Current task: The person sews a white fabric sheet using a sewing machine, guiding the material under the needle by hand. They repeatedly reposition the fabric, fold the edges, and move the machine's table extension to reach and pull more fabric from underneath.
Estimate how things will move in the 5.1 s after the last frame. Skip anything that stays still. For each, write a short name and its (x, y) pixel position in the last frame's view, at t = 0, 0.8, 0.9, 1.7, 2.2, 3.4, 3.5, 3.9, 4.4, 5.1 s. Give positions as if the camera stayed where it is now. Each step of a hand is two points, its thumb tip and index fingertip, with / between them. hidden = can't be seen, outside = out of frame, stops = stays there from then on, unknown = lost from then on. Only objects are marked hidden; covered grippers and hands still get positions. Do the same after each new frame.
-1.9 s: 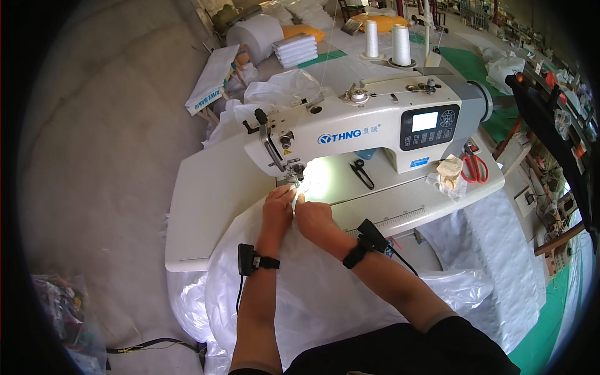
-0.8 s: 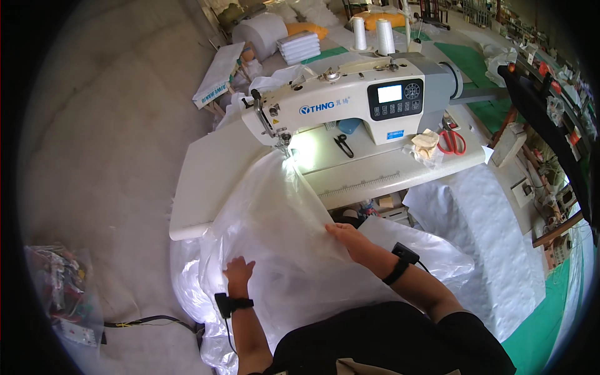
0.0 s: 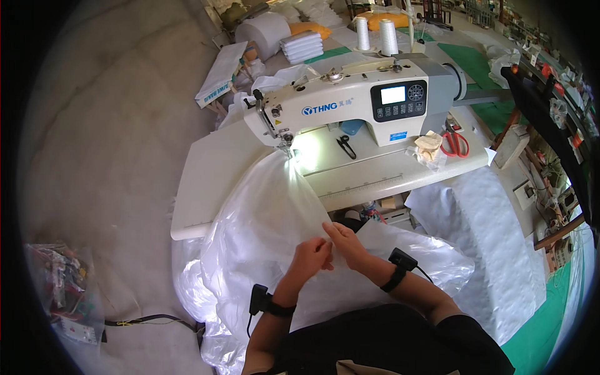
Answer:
large translucent plastic bag: (267, 253) (272, 250) (271, 248) (261, 225) (254, 231) (243, 224) (229, 231) (211, 230) (221, 240) (230, 240)
left hand: (326, 242)/(329, 250) (254, 216)/(245, 204) (252, 213)/(244, 200) (244, 179)/(238, 168) (276, 306)/(262, 290) (186, 261)/(177, 247) (161, 244)/(154, 232) (129, 192)/(126, 178) (279, 256)/(272, 248) (295, 282)/(293, 283)
right hand: (325, 228)/(320, 234) (307, 238)/(301, 214) (307, 235)/(302, 213) (298, 184)/(297, 169) (329, 230)/(336, 224) (364, 264)/(357, 256) (343, 277)/(335, 269) (271, 283)/(269, 286) (284, 262)/(279, 263) (298, 250)/(300, 254)

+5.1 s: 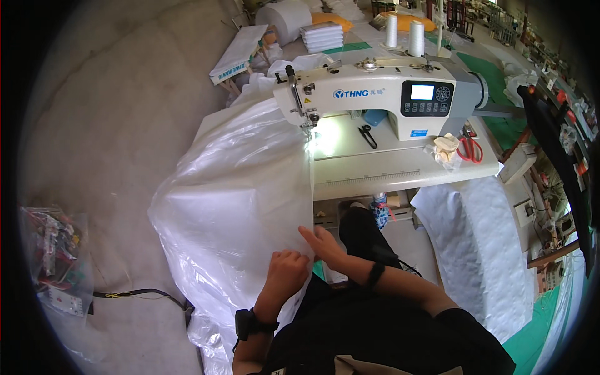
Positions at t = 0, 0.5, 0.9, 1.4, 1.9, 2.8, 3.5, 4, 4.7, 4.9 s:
large translucent plastic bag: (239, 216) (235, 207) (233, 209) (235, 209) (234, 206) (231, 196) (241, 186) (238, 192) (247, 179) (241, 180)
left hand: (302, 266)/(301, 267) (286, 255)/(284, 253) (304, 268)/(298, 264) (309, 286)/(307, 284) (308, 278)/(304, 281) (263, 211)/(255, 200) (232, 200)/(221, 190) (193, 229)/(196, 230) (184, 182)/(179, 190) (207, 167)/(207, 157)
right hand: (309, 233)/(309, 237) (320, 219)/(322, 198) (316, 209)/(321, 185) (312, 206)/(321, 180) (310, 205)/(318, 181) (317, 207)/(321, 182) (314, 220)/(318, 224) (316, 224)/(315, 224) (313, 220)/(325, 209) (315, 206)/(327, 185)

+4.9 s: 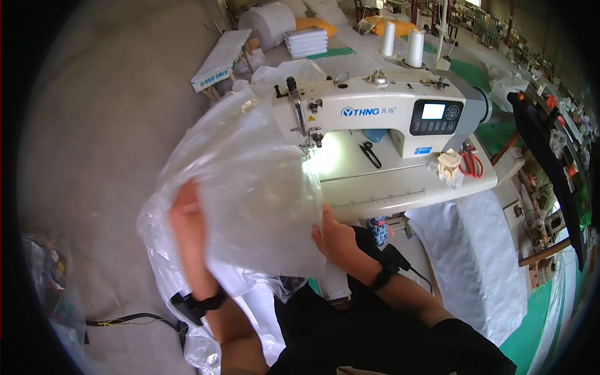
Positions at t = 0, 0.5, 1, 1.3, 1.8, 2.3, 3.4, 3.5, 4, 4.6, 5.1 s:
large translucent plastic bag: (234, 206) (223, 215) (221, 207) (229, 205) (235, 206) (227, 193) (228, 202) (227, 202) (224, 189) (211, 167) (203, 189)
left hand: (197, 196)/(196, 184) (297, 205)/(307, 197) (285, 203)/(278, 185) (289, 223)/(285, 206) (302, 243)/(308, 236) (284, 183)/(286, 177) (234, 245)/(236, 236) (217, 250)/(218, 239) (210, 226)/(212, 217) (211, 192)/(213, 185) (211, 227)/(213, 215)
right hand: (317, 232)/(330, 209) (322, 226)/(322, 204) (321, 228)/(321, 205) (327, 234)/(320, 232) (326, 233)/(318, 233) (327, 234)/(318, 232) (329, 235)/(331, 216) (324, 238)/(325, 219) (319, 203)/(322, 199) (315, 181)/(315, 170) (298, 237)/(297, 247)

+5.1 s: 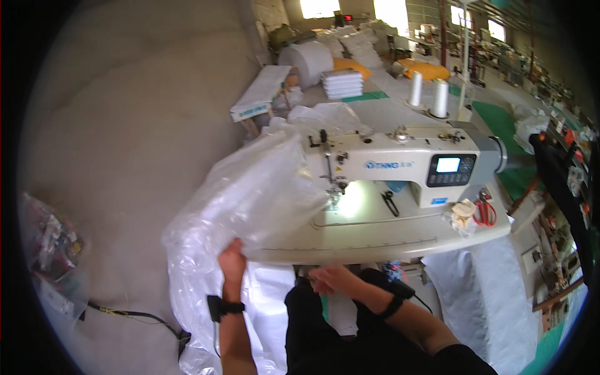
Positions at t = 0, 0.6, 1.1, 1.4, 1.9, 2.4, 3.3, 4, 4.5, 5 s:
large translucent plastic bag: (234, 216) (268, 267) (280, 256) (249, 259) (233, 273) (258, 269) (260, 278) (250, 270) (249, 275) (329, 295)
left hand: (236, 251)/(240, 241) (249, 287)/(229, 276) (237, 263)/(238, 261) (165, 262)/(163, 261) (237, 236)/(228, 223) (233, 227)/(223, 218) (266, 304)/(270, 297) (288, 327)/(290, 323) (302, 260)/(301, 252) (312, 208)/(310, 196)
right hand: (315, 271)/(312, 280) (399, 275)/(385, 268) (395, 291)/(393, 292) (357, 292)/(353, 296) (290, 312)/(291, 307) (324, 305)/(320, 305) (299, 310)/(306, 307) (289, 345)/(284, 340) (285, 325)/(284, 318) (464, 309)/(469, 302)

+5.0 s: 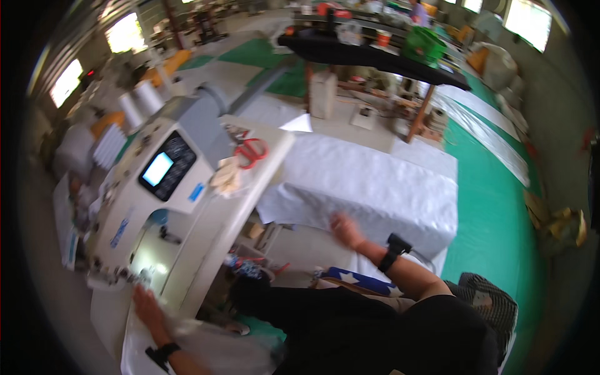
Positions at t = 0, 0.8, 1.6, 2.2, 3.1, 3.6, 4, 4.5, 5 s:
large translucent plastic bag: (216, 347) hidden hidden (203, 367) stops
white woven fabric sheet: (361, 183) (357, 189) (346, 184) (315, 194) (311, 217) hidden (139, 374) outside outside
white woven fabric sheet: hidden hidden (445, 195) (445, 195) (391, 238) (353, 183) (330, 193) (328, 221) (328, 221)
left hand: (149, 294)/(139, 287) (145, 292)/(136, 286) (145, 294)/(136, 289) (236, 273)/(224, 257) (260, 282)/(262, 270) unknown
right hand: (330, 225)/(328, 216) (443, 206)/(447, 209) (419, 194)/(418, 196) (286, 261)/(285, 258) (376, 211)/(375, 209) (423, 174)/(421, 165) (381, 184)/(382, 177) (225, 347)/(233, 345) (209, 362)/(208, 347)

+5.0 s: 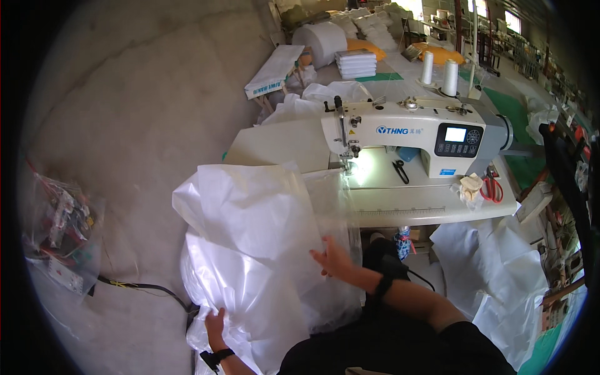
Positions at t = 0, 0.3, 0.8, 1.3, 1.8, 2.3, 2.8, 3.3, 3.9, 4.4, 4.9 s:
white woven fabric sheet: (253, 253) (258, 242) (268, 239) (277, 249) (276, 250) (281, 244) (282, 249) (283, 249) (279, 250) (278, 247) (279, 244)
left hand: (218, 307)/(214, 310) (237, 235)/(230, 224) (323, 191)/(318, 178) (320, 187)/(314, 180) (330, 175)/(324, 169) (334, 171)/(332, 173) (336, 168)/(336, 173) (344, 173)/(342, 176) (345, 171)/(340, 177) (345, 174)/(341, 172) (341, 184)/(345, 175)
right hand: (311, 255)/(322, 248) (311, 248)/(318, 253) (344, 267)/(344, 272) (347, 275)/(346, 281) (359, 259)/(363, 261) (334, 178)/(335, 181) (342, 187)/(343, 173) (347, 228)/(348, 226) (344, 187)/(344, 187) (347, 201)/(350, 188) (345, 203)/(348, 196)

